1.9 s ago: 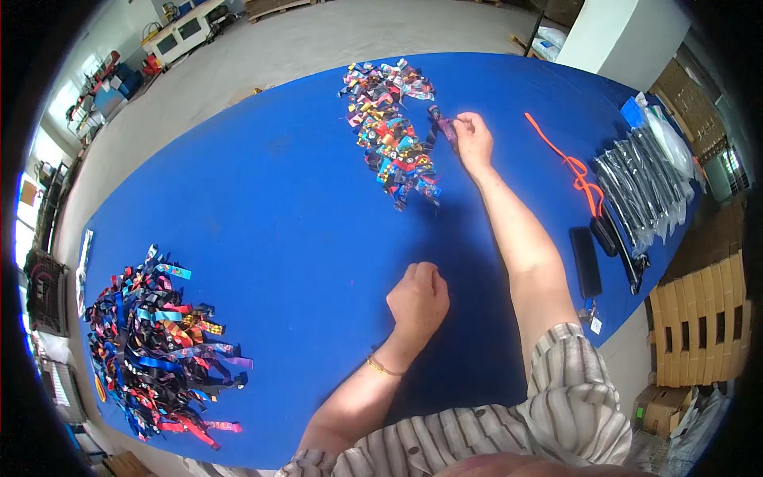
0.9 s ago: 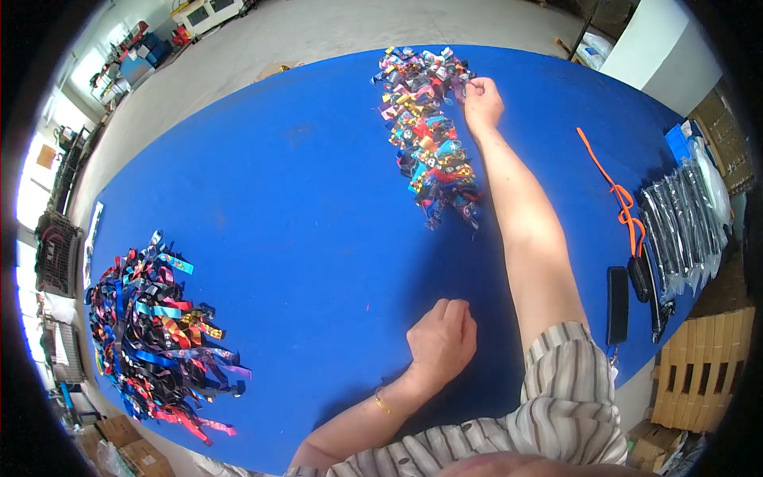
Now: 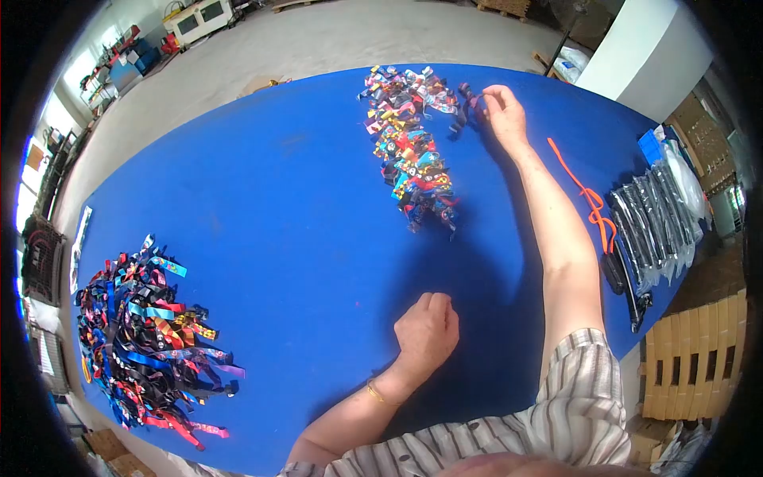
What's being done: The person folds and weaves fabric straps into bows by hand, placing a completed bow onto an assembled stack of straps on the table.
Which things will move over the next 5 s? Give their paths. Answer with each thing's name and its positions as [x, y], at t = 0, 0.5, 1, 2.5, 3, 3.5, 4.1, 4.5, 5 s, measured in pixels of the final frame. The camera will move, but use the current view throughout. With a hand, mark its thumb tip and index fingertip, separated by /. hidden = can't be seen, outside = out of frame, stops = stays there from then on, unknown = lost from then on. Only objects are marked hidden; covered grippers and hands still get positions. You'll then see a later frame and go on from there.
purple patterned strap bow: [469, 104] [444, 106] [435, 102] [443, 102] stops
left hand: [446, 305]/[447, 301] [446, 305]/[447, 300] [446, 305]/[447, 300] [446, 305]/[447, 301] [446, 305]/[446, 302] [445, 308]/[445, 304] [447, 311]/[442, 314] [442, 310]/[440, 313] [432, 310]/[430, 310]
right hand: [485, 97]/[484, 93] [456, 103]/[457, 99] [443, 97]/[444, 94] [426, 118]/[428, 111] [438, 114]/[435, 111] [480, 145]/[487, 136] [483, 204]/[495, 185] [475, 207]/[489, 188] [476, 206]/[490, 187]

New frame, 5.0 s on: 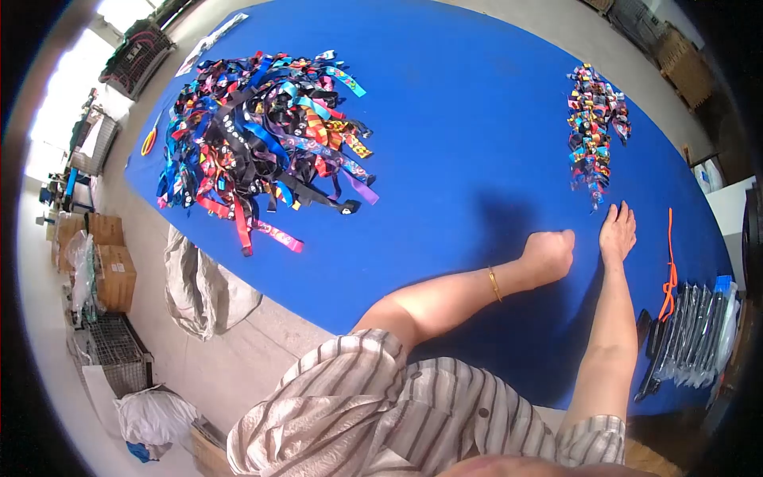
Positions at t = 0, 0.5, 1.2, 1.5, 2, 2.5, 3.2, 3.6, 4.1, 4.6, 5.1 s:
yellow and black checkered strap: [352, 141] [352, 141] [352, 141] [346, 135] [349, 127] [343, 129] [466, 200] [516, 247] [520, 254] [535, 267] [547, 271]
left hand: [564, 248]/[563, 248] [405, 143]/[402, 144] [338, 147]/[331, 143] [338, 145]/[332, 143] [365, 136]/[342, 144] [349, 149]/[340, 145] [492, 250]/[497, 241] [514, 299]/[518, 297] [514, 300]/[517, 298] [531, 264]/[537, 250] [543, 270]/[541, 273]

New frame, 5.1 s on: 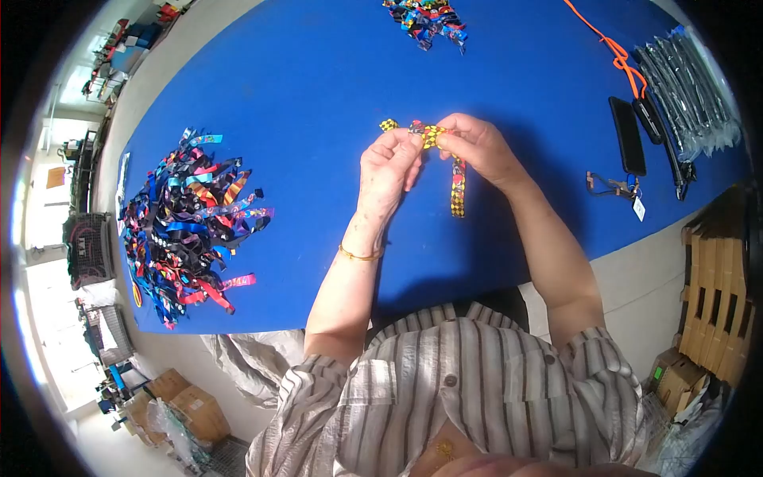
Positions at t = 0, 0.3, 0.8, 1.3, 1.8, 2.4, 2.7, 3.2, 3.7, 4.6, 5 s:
left hand: [417, 138]/[422, 143] [415, 139]/[418, 142] [417, 139]/[418, 138] [414, 139]/[418, 141] [421, 140]/[418, 140] [427, 147]/[419, 148] [424, 145]/[417, 144] [418, 139]/[419, 136] [412, 135]/[417, 128] [422, 143]/[412, 117] [423, 144]/[421, 135]

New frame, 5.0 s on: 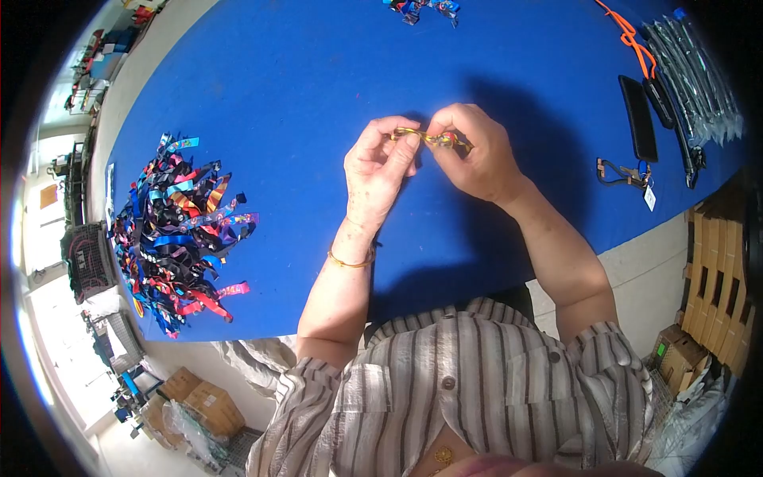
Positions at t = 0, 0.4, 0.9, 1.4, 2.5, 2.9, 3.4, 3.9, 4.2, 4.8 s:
left hand: [414, 138]/[412, 127] [409, 139]/[414, 135] [412, 138]/[419, 138] [413, 143]/[415, 148] [417, 145]/[415, 150] [417, 146]/[412, 149] [419, 148]/[413, 151] [416, 146]/[410, 149] [406, 136]/[403, 141] [407, 139]/[401, 143]
right hand: [437, 142]/[439, 131] [430, 133]/[426, 137] [434, 137]/[428, 145] [432, 140]/[430, 151] [427, 144]/[429, 154] [427, 143]/[430, 153] [428, 146]/[431, 156] [427, 144]/[429, 155] [433, 129]/[427, 146] [428, 138]/[428, 144]

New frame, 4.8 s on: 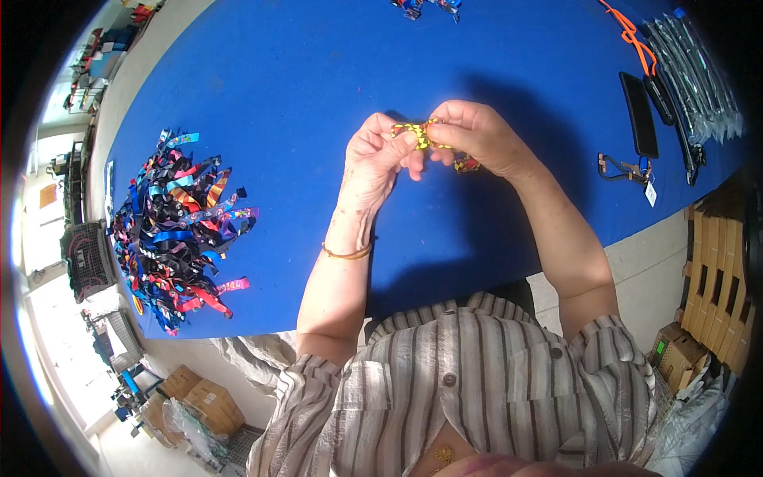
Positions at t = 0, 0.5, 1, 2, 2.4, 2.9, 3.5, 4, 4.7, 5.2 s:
yellow and black checkered strap: [421, 135] [419, 136] [424, 133] [434, 127] [434, 122] [427, 123] [431, 121] [428, 120] stops
left hand: [410, 131]/[403, 135] [409, 133]/[404, 137] [415, 128]/[402, 125] [427, 123]/[430, 122] [429, 121]/[431, 117] [430, 117]/[430, 119] [420, 120]/[419, 119] [425, 121]/[426, 120] [422, 121]/[417, 126] [425, 114]/[417, 118]
right hand: [430, 130]/[430, 137] [432, 133]/[427, 139] [433, 130]/[428, 137] [446, 122]/[441, 129] [445, 123]/[443, 130] [436, 120]/[434, 123] [447, 123]/[456, 118] [443, 123]/[451, 120] [438, 128]/[443, 123] [446, 118]/[452, 117]

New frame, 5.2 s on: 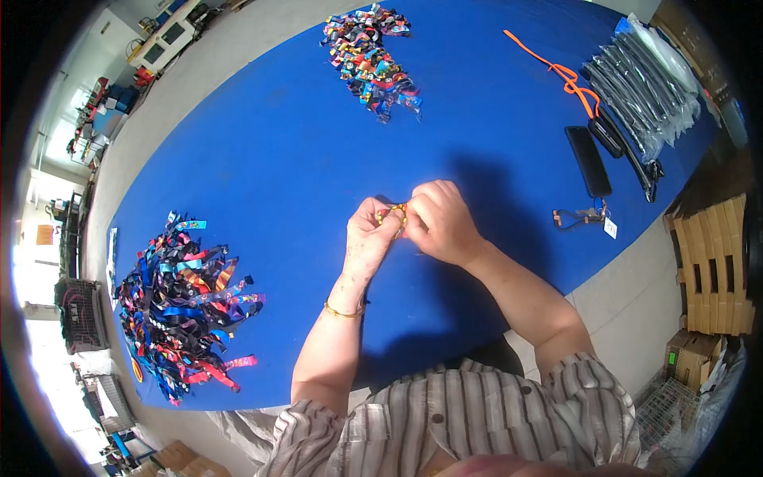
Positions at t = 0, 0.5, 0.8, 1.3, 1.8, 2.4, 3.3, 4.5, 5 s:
yellow and black checkered strap: [398, 215] [397, 216] [397, 223] [398, 230] [406, 247] [403, 240] [409, 237] [399, 229] [393, 229]
left hand: [399, 210]/[393, 215] [398, 210]/[393, 215] [400, 214]/[394, 218] [403, 220]/[396, 220] [402, 232]/[397, 231] [389, 231]/[384, 228] [395, 229]/[394, 225] [386, 225]/[379, 217] [386, 228]/[380, 223]
right hand: [414, 213]/[418, 212] [412, 214]/[412, 208] [411, 214]/[413, 211] [411, 216]/[417, 215] [427, 233]/[433, 234] [594, 327]/[596, 328] [493, 295]/[491, 285] [417, 223]/[415, 214] [405, 218]/[404, 214]

